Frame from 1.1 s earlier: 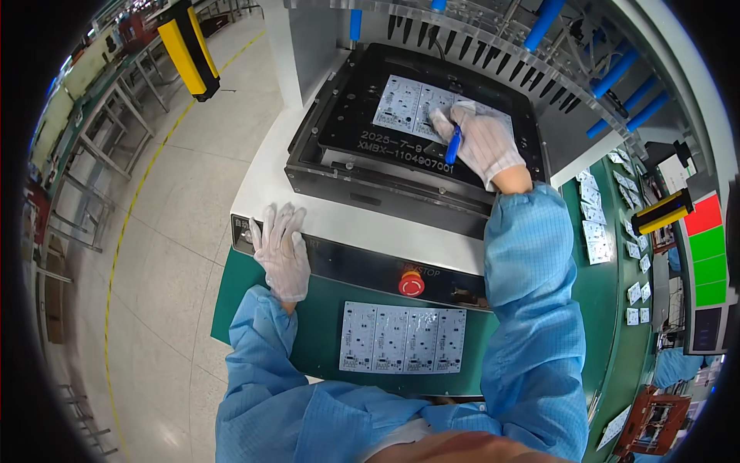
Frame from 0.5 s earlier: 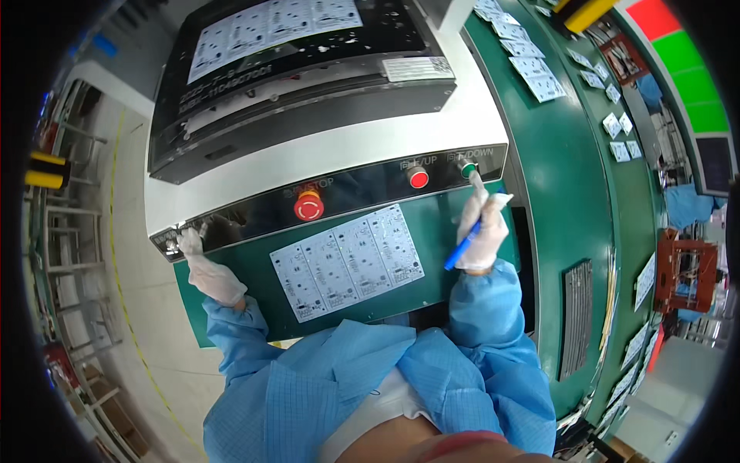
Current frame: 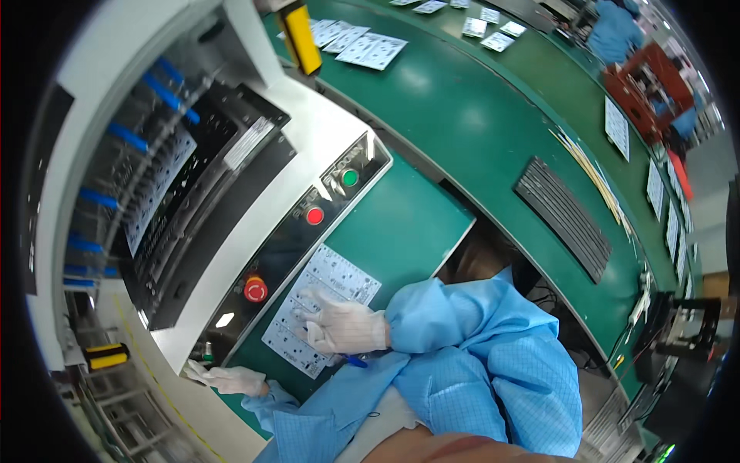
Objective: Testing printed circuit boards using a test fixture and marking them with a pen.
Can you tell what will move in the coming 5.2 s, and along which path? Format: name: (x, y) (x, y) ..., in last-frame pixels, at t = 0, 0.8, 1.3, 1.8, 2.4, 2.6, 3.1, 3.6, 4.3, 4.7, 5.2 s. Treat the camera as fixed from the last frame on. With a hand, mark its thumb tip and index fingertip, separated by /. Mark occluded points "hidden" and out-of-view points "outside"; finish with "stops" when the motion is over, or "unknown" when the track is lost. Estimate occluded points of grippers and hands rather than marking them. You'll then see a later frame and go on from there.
blue pen: (355, 361) (625, 262) (616, 291) (619, 259) (646, 269) (653, 283) (626, 275) (639, 238) (639, 255) (604, 247) (639, 221)
four-section circuit board panel: (321, 309) (602, 188) (594, 191) (592, 200) (587, 205) (582, 204) (575, 229) (579, 227) (600, 190) (582, 215) hidden
left hand: (205, 372)/(188, 358) (547, 185)/(552, 164) (558, 135)/(572, 145) (557, 142)/(571, 156) (549, 143)/(566, 157) (550, 137)/(564, 154) (563, 164)/(564, 173) (565, 174)/(563, 186) (582, 130)/(578, 93) (583, 208)/(561, 190) (535, 103)/(535, 101)
right hand: (322, 325)/(300, 323) (632, 229)/(615, 192) (624, 268)/(622, 259) (618, 237)/(623, 232) (651, 240)/(645, 250) (667, 256)/(656, 252) (620, 248)/(619, 239) (630, 220)/(627, 206) (635, 227)/(637, 229) (597, 232)/(607, 230) (633, 198)/(629, 205)

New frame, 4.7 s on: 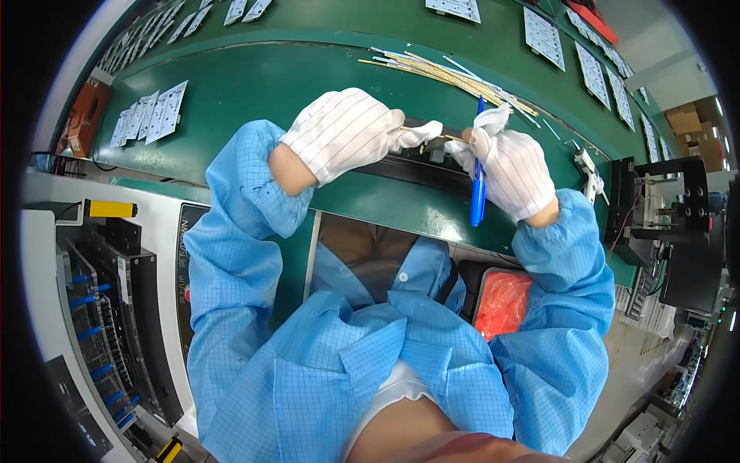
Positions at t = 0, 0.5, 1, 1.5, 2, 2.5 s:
blue pen: (479, 164) (534, 99) (470, 36) outside (493, 17) (484, 41)
four-section circuit board panel: (453, 7) (453, 7) (453, 7) (453, 7) (470, 18) (456, 24)
pair of small circuit boards: hidden (341, 81) (319, 2) stops
pair of small circuit boards: hidden (491, 115) (438, 41) outside outside outside
left hand: (415, 138)/(384, 128) (324, 44)/(332, 39) (331, 21)/(328, 8) (332, 23)/(339, 7) (327, 9)/outside (301, 6)/outside
right hand: (460, 151)/(473, 142) (511, 76)/(513, 85) (438, 14)/(454, 14) outside (480, 14)/(485, 15) (471, 26)/(477, 26)

